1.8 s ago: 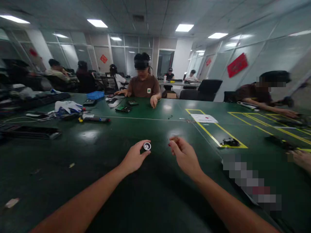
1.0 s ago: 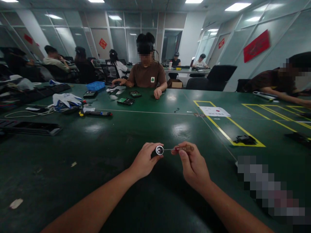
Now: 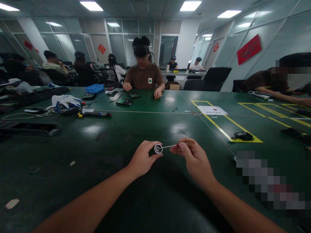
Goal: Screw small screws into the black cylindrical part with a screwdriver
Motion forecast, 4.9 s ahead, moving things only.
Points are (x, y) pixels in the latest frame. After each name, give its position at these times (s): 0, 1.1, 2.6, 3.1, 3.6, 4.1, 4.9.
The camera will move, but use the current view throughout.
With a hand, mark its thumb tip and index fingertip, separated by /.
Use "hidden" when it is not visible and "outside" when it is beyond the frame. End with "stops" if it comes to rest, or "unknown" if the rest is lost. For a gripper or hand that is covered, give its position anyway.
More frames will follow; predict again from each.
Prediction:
right hand: (180, 142)/(179, 142) (180, 145)/(178, 143) (181, 150)/(178, 147) (183, 147)/(180, 144) (181, 148)/(178, 145) (182, 148)/(179, 146) (180, 149)/(177, 148)

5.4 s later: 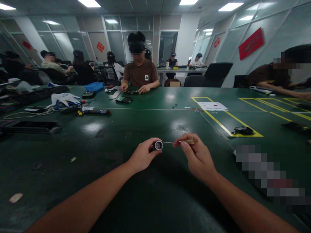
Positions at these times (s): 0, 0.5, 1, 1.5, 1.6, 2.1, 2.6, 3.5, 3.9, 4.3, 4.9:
small screwdriver with amber handle: (179, 142) (178, 143) (178, 142) (178, 144) (178, 144) (178, 143) (178, 143) (178, 145) (176, 150) (177, 141) (178, 141)
right hand: (182, 142)/(179, 140) (181, 143)/(178, 140) (182, 141)/(179, 139) (179, 146)/(177, 142) (179, 146)/(176, 142) (177, 144)/(173, 141) (177, 145)/(173, 142) (177, 144)/(173, 142) (172, 154)/(167, 148) (178, 139)/(176, 138) (178, 139)/(177, 138)

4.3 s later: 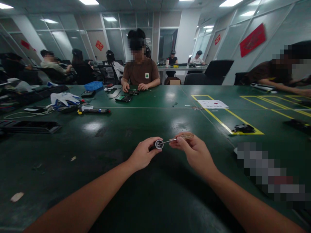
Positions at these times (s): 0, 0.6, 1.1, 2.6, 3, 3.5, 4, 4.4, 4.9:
right hand: (178, 137)/(176, 137) (178, 138)/(177, 136) (179, 138)/(177, 138) (180, 145)/(175, 142) (179, 144)/(174, 141) (178, 144)/(174, 140) (178, 140)/(177, 139) stops

